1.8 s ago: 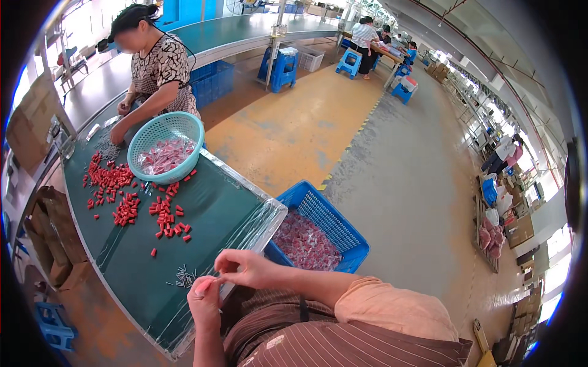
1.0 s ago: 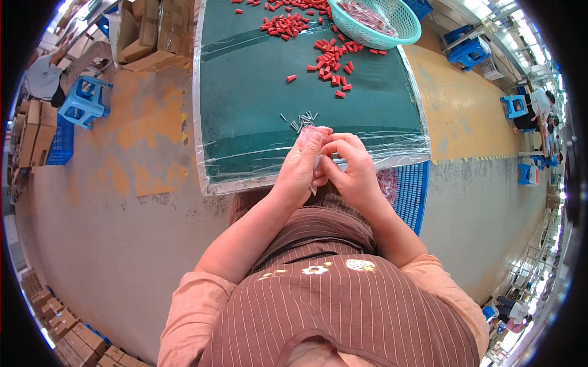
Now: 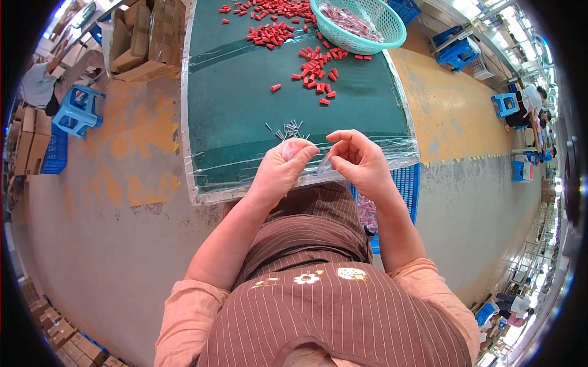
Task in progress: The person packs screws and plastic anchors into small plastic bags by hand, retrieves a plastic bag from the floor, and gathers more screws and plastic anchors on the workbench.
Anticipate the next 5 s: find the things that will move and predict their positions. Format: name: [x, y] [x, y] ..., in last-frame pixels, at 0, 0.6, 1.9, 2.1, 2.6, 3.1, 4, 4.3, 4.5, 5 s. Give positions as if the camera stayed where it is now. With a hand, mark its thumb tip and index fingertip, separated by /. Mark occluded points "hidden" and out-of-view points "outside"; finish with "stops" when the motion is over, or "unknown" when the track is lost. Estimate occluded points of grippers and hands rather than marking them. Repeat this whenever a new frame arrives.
bundle of small plastic bags: [290, 150] [287, 154] [290, 170] [299, 167] [266, 159] [257, 162] [248, 155] [251, 149] [251, 150] [259, 141]
small clear zip bag: [325, 161] [304, 155] [307, 170] [322, 167] [289, 156] [277, 162] [270, 155] [272, 150] [272, 150] [277, 145]
few metal screws: hidden hidden hidden hidden hidden hidden hidden hidden [294, 127] [277, 136]
left hand: [313, 148]/[315, 159] [311, 160]/[307, 163] [311, 176]/[305, 177] [319, 172]/[311, 176] [281, 157]/[281, 160] [271, 163]/[271, 163] [266, 155]/[262, 158] [269, 151]/[265, 155] [268, 149]/[265, 154] [278, 141]/[273, 145]
right hand: [335, 160]/[330, 143] [334, 157]/[337, 147] [313, 170]/[313, 169] [328, 172]/[327, 173] [317, 142]/[318, 139] [300, 125]/[304, 122] [306, 124]/[307, 122] [302, 123]/[302, 122] [301, 124]/[300, 123] [283, 141]/[283, 136]

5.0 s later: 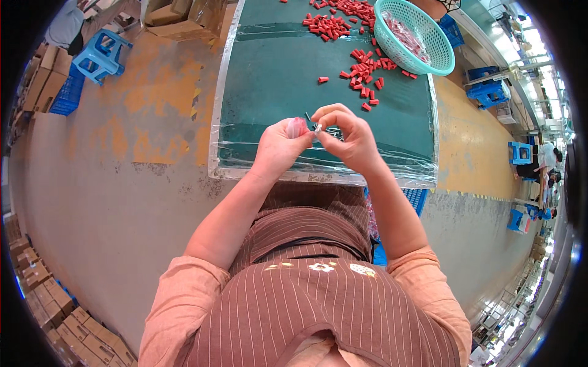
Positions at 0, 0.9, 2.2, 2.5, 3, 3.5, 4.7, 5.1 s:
bundle of small plastic bags: [296, 128] [289, 124] [298, 139] [308, 147] [298, 139] [307, 142] [273, 137] [289, 142]
small clear zip bag: [314, 136] [322, 133] [321, 131] [316, 126] [320, 139] [323, 145] [300, 140] [314, 147]
few metal screws: [318, 128] [328, 134] hidden hidden hidden hidden hidden hidden
left hand: [315, 132]/[309, 135] [309, 131]/[304, 133] [312, 133]/[309, 133] [317, 144]/[315, 138] [313, 140]/[310, 141] [319, 142]/[316, 145] [289, 138]/[285, 142] [305, 146]/[302, 148]
right hand: [323, 135]/[324, 129] [343, 135]/[341, 128] [325, 143]/[320, 150] [330, 138]/[324, 143] [327, 151]/[327, 145] [333, 150]/[333, 142] [313, 159]/[313, 154] [321, 155]/[325, 144]

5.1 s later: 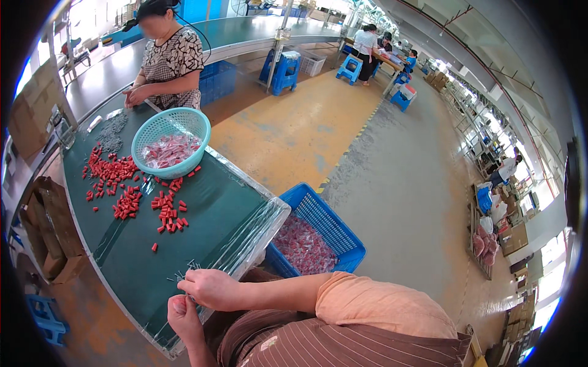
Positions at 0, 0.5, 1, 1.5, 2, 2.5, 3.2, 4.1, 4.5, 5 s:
bundle of small plastic bags: [178, 306] [180, 301] [184, 304] [190, 304] [188, 306] [182, 305] [183, 305] [185, 305] [189, 301] [199, 305]
small clear zip bag: [189, 295] [193, 289] [200, 298] [203, 294] [198, 298] [211, 298] [202, 295] [202, 295] [216, 287] hidden
red plastic anchors: hidden [191, 290] hidden hidden hidden [211, 297] [202, 296] [203, 296] [218, 286] hidden
left hand: [187, 298]/[188, 301] [191, 291]/[194, 297] [197, 298]/[199, 297] [201, 296]/[201, 297] [199, 298]/[199, 297] [196, 299]/[197, 297] [195, 295]/[195, 296] [196, 294]/[196, 292] [198, 293]/[202, 289] [180, 289]/[198, 279]
right hand: [196, 297]/[188, 289] [200, 288]/[190, 282] [210, 297]/[204, 294] [207, 293]/[204, 290] [206, 298]/[201, 296] [214, 291]/[212, 287] [206, 287]/[202, 283] [203, 289]/[198, 283] [222, 279]/[217, 274] [246, 266]/[241, 262]

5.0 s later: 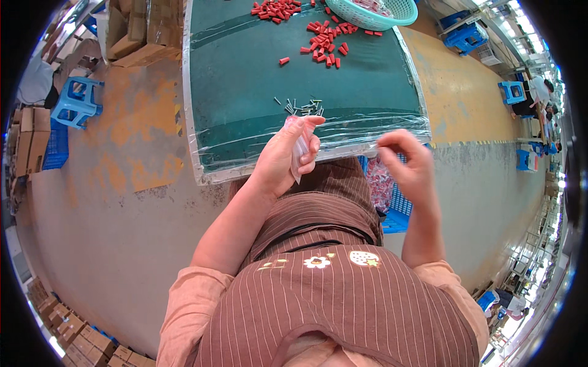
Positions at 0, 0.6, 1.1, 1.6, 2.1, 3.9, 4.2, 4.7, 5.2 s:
bundle of small plastic bags: [300, 147] [297, 150] [288, 140] [275, 135] [287, 139] [267, 139] [262, 139] [259, 136] [256, 134]
small clear zip bag: hidden hidden [309, 131] [323, 136] [318, 134] [288, 128] [292, 133] [288, 129] [287, 129]
left hand: [297, 117]/[321, 122] [300, 127]/[312, 125] [309, 132]/[304, 139] [294, 126]/[302, 122] [316, 136]/[315, 137] [280, 133]/[280, 136] [282, 133]/[281, 136] [278, 130]/[276, 133] [277, 129]/[274, 133]
right hand: [385, 152]/[384, 145] [313, 144]/[316, 140] [321, 131]/[318, 133] [331, 127]/[329, 118] [323, 132]/[319, 113] [323, 104]/[325, 98] [324, 101]/[325, 98] [317, 104]/[318, 102] [319, 104]/[320, 103]

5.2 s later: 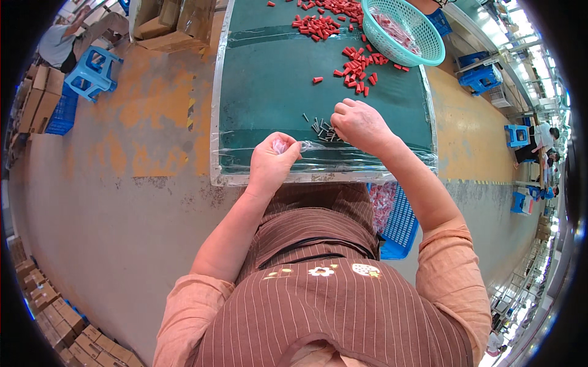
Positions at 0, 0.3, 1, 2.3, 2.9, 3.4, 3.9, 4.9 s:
bundle of small plastic bags: [279, 145] [285, 145] [292, 144] [295, 138] [293, 130] [299, 135] [299, 133] [305, 147]
small clear zip bag: [310, 146] [312, 144] [319, 143] [320, 136] [315, 130] [322, 135] [321, 137] [331, 146]
few metal screws: hidden [326, 124] [323, 140] hidden hidden hidden hidden hidden
red plastic anchors: hidden hidden hidden [353, 97] [317, 128] hidden hidden [332, 152]
left hand: [300, 144]/[296, 147] [303, 143]/[300, 146] [311, 143]/[308, 145] [311, 137]/[308, 140] [315, 128]/[311, 133] [316, 135]/[312, 137] [321, 135]/[316, 138] [329, 149]/[326, 152]
right hand: [342, 127]/[342, 126] [334, 134]/[334, 131] [329, 149]/[324, 136] [359, 102]/[359, 98] [327, 135]/[324, 127] [332, 141]/[333, 134] [338, 145]/[332, 138] [340, 146]/[342, 141]

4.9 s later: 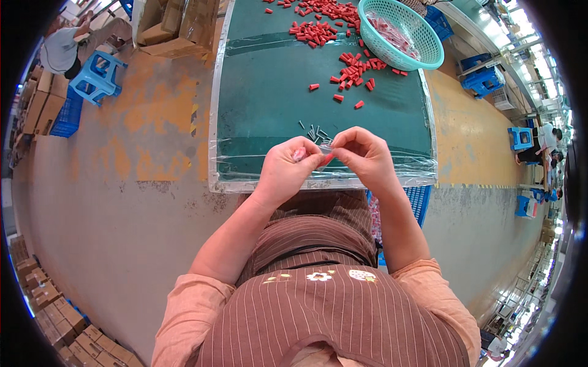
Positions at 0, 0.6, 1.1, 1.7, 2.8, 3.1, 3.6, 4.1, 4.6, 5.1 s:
bundle of small plastic bags: [300, 154] [294, 154] [296, 155] [320, 165] [312, 163] [315, 165] [318, 160] [313, 157] [320, 176] [318, 178]
small clear zip bag: [325, 153] [328, 157] [330, 158] [355, 155] hidden hidden hidden hidden hidden hidden
small clear zip bag: hidden hidden hidden hidden [328, 164] [339, 163] [347, 162] [341, 159] [332, 163] [329, 167]
red plastic anchors: [326, 160] [328, 157] [330, 158] [357, 157] hidden hidden hidden hidden hidden hidden
left hand: [324, 157]/[321, 160] [321, 152]/[321, 152] [325, 152]/[324, 153] [347, 167]/[347, 170] [326, 154]/[334, 147] [334, 161]/[339, 161] [339, 163]/[340, 160] [337, 165]/[336, 165] [335, 178]/[330, 176] [334, 182]/[329, 180]
right hand: [335, 154]/[336, 148] [339, 152]/[341, 142] [339, 153]/[340, 144] [368, 149]/[369, 142] [329, 173]/[331, 165] [342, 168]/[343, 167] [353, 167]/[351, 153] [354, 160]/[354, 146] [343, 176]/[343, 172] [342, 180]/[342, 177]

